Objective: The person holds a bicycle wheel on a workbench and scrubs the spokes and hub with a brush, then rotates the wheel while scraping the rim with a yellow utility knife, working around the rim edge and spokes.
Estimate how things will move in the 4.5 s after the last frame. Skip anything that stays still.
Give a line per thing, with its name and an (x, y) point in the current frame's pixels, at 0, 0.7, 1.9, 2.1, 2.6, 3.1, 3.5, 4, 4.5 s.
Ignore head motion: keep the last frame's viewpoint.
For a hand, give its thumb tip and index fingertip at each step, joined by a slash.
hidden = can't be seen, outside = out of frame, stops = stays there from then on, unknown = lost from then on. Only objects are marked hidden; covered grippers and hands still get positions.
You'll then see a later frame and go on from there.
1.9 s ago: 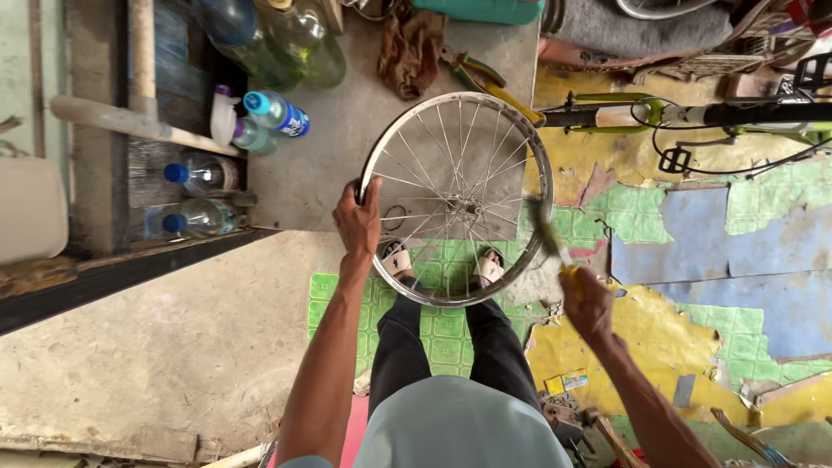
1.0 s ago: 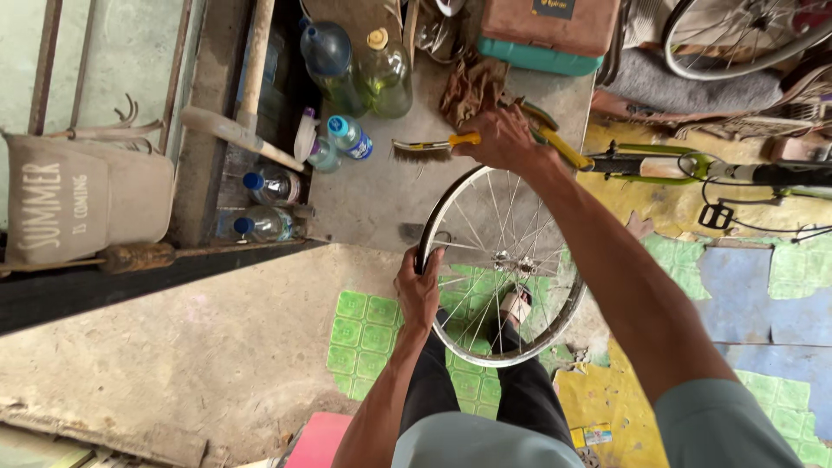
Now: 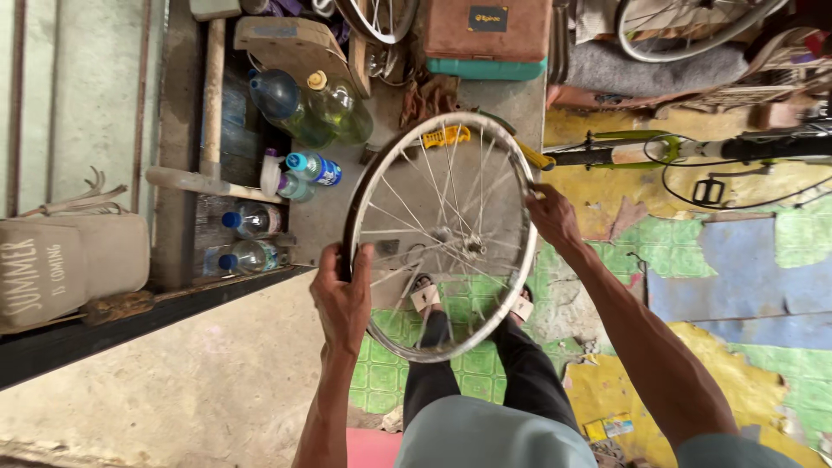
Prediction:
spoked metal bicycle wheel without tire: (442, 237) (405, 220) (464, 231) (478, 217) (471, 203) (454, 203) (451, 204) (460, 213) (467, 215)
yellow utility knife: (533, 156) (502, 151) (538, 239) (541, 230) (516, 199) (501, 198) (493, 200) (478, 232) (472, 225)
left hand: (366, 248)/(359, 256) (343, 236)/(336, 244) (446, 271)/(427, 279) (463, 257)/(437, 267) (443, 196)/(411, 212) (418, 195)/(392, 214) (412, 202)/(384, 222) (428, 224)/(408, 235) (439, 233)/(419, 246)
right hand: (526, 195)/(531, 183) (505, 176)/(505, 146) (542, 243)/(536, 230) (549, 249)/(549, 228) (527, 207)/(523, 195) (508, 216)/(504, 203) (510, 211)/(503, 202) (491, 253)/(484, 239) (484, 256)/(476, 241)

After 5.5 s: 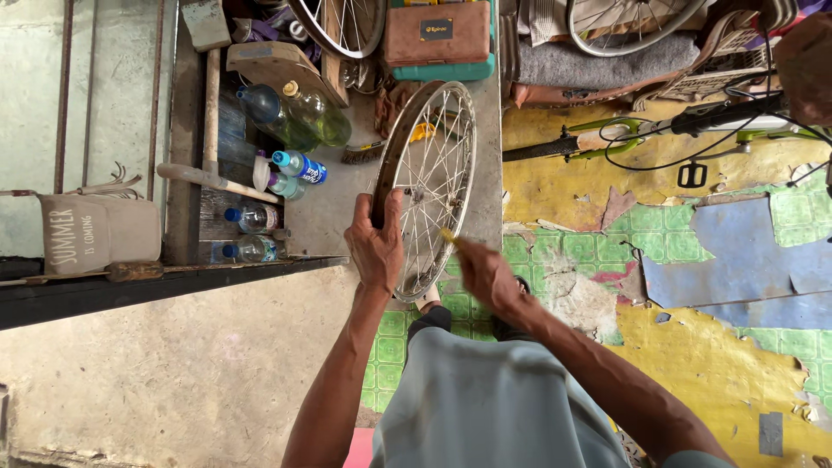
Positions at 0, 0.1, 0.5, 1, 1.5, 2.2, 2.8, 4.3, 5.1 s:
spoked metal bicycle wheel without tire: (426, 191) (427, 193) (429, 191) (436, 198) (443, 207) (447, 206) (445, 205) (437, 192) (433, 200)
yellow utility knife: (452, 239) (459, 235) (473, 226) (488, 230) (485, 241) (465, 249) (480, 230) (465, 193) (459, 216)
left hand: (396, 195)/(387, 215) (398, 196)/(389, 216) (404, 198)/(395, 216) (414, 216)/(402, 232) (424, 241)/(408, 254) (429, 243)/(414, 255) (429, 243)/(414, 252) (412, 204)/(397, 223) (402, 224)/(386, 246)
right hand: (460, 256)/(452, 242) (464, 252)/(458, 237) (476, 243)/(472, 228) (495, 246)/(492, 234) (488, 254)/(483, 248) (488, 257)/(477, 244) (488, 239)/(481, 232) (482, 178)/(472, 184) (473, 216)/(469, 217)

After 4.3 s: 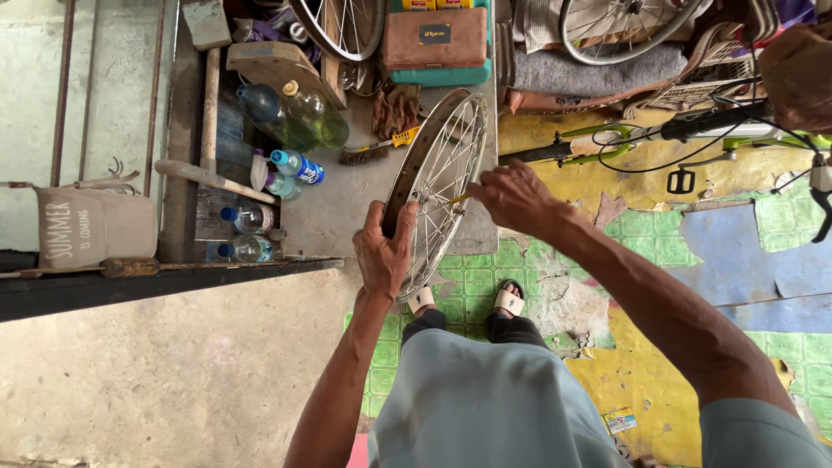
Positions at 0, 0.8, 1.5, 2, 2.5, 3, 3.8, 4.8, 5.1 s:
spoked metal bicycle wheel without tire: (435, 195) (431, 203) (427, 206) (428, 210) (428, 216) (429, 212) (437, 203) (442, 199) (457, 195)
yellow utility knife: (463, 198) (456, 220) (439, 246) (432, 242) (458, 200) (471, 214) (460, 218) (475, 221) (489, 240)
left hand: (411, 207)/(396, 226) (401, 227)/(384, 250) (387, 190)/(391, 211) (394, 198)/(394, 224) (407, 180)/(392, 216) (419, 182)/(402, 216) (419, 183)/(407, 215) (433, 188)/(427, 213) (457, 196)/(447, 216)
right hand: (479, 183)/(469, 188) (470, 221)/(466, 222) (434, 252)/(431, 260) (432, 255)/(432, 263) (470, 212)/(466, 212) (484, 213)/(484, 218) (460, 229)/(465, 239) (478, 237)/(481, 245) (498, 250)/(505, 254)

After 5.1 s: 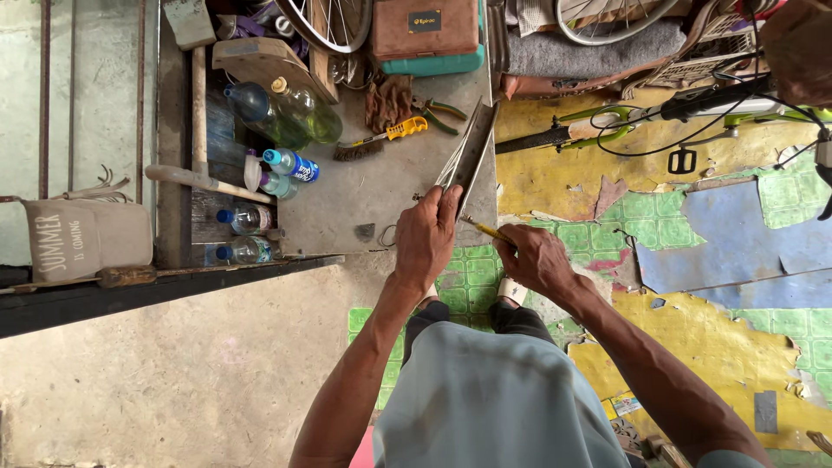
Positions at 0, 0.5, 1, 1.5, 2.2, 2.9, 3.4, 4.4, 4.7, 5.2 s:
spoked metal bicycle wheel without tire: (455, 189) (460, 193) (465, 193) (464, 193) (464, 192) (459, 192) (436, 192) (441, 190) (434, 191) (427, 189)
yellow utility knife: (490, 231) (485, 204) hidden hidden hidden hidden (482, 201) (481, 209) (485, 200) (487, 190)
left hand: (455, 190)/(446, 210) (457, 197)/(442, 214) (464, 197)/(444, 213) (462, 198)/(439, 216) (463, 196)/(442, 214) (456, 195)/(439, 215) (427, 173)/(411, 198) (436, 162)/(427, 193) (422, 162)/(416, 196) (412, 160)/(404, 194)
right hand: (499, 241)/(506, 245) (497, 209)/(498, 204) (487, 195)/(488, 200) (486, 199)/(486, 202) (488, 200)/(483, 201) (486, 201)/(480, 196) (496, 204)/(489, 200) (484, 226)/(487, 233) (495, 209)/(494, 206) (495, 199)/(495, 190)

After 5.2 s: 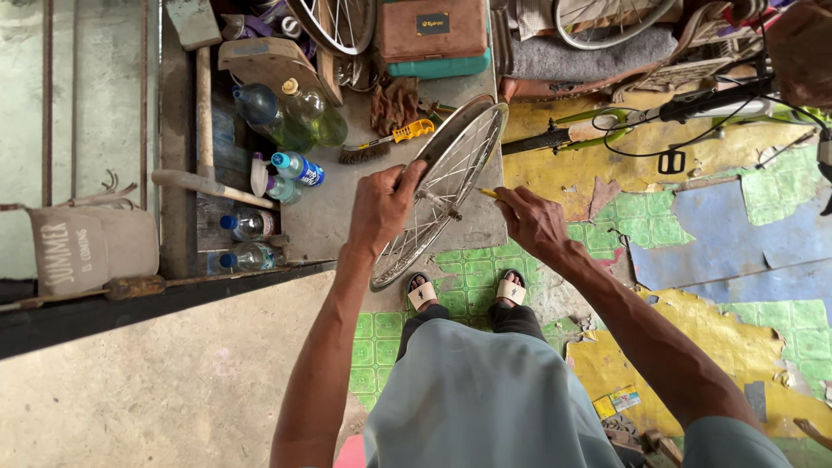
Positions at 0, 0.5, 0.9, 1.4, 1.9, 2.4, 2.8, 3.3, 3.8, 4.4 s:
yellow utility knife: (491, 194) (495, 167) (462, 142) (450, 159) (467, 198) (469, 203) (470, 202) (477, 201) (460, 230) (462, 230)
left hand: (421, 164)/(411, 199) (410, 204)/(397, 237) (414, 241)/(409, 259) (433, 172)/(407, 142) (443, 144)/(424, 131) (457, 160)/(440, 139) (453, 161)/(439, 142) (451, 144)/(433, 133) (426, 137)/(411, 141) (454, 141)/(425, 139)
right hand: (500, 203)/(499, 194) (480, 176)/(476, 166) (448, 156)/(448, 154) (433, 172)/(441, 186) (475, 201)/(475, 195) (477, 202)/(475, 198) (479, 204)/(477, 198) (486, 207)/(489, 203) (461, 227)/(458, 236) (460, 228)/(458, 234)

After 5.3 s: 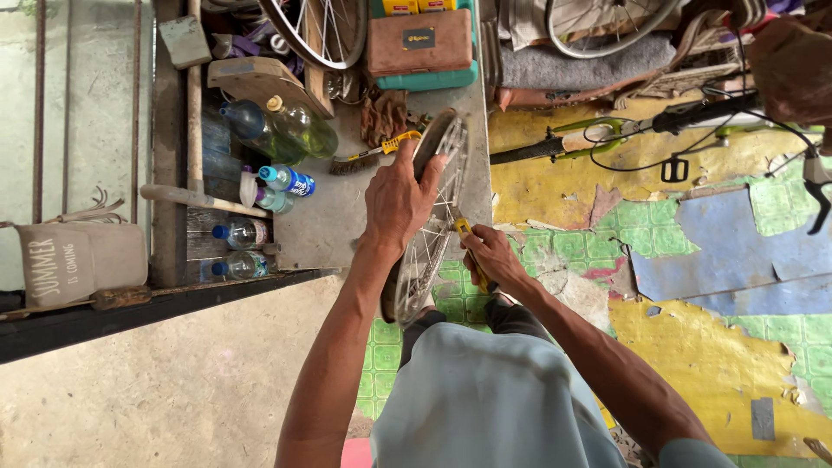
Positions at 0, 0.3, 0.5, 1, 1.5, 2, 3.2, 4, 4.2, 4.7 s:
spoked metal bicycle wheel without tire: (425, 216) (424, 213) (425, 213) (422, 210) (424, 209) (425, 209) (426, 208) (421, 208) (425, 206) (438, 206)
yellow utility knife: (467, 238) (463, 245) (463, 249) (468, 234) (465, 215) (464, 215) (467, 220) (461, 213) (462, 203) (502, 203)
left hand: (443, 157)/(419, 147) (439, 169)/(423, 154) (432, 181)/(420, 155) (438, 172)/(426, 149) (439, 173)/(426, 149) (443, 174)/(436, 148) (446, 172)/(435, 147) (436, 164)/(427, 143) (440, 162)/(433, 142) (467, 162)/(458, 142)
right hand: (463, 234)/(463, 247) (461, 242)/(461, 257) (460, 245)/(461, 260) (472, 240)/(468, 234) (480, 218)/(469, 208) (480, 219)/(468, 207) (483, 221)/(473, 210) (477, 212)/(468, 205) (479, 204)/(474, 197) (503, 211)/(501, 209)

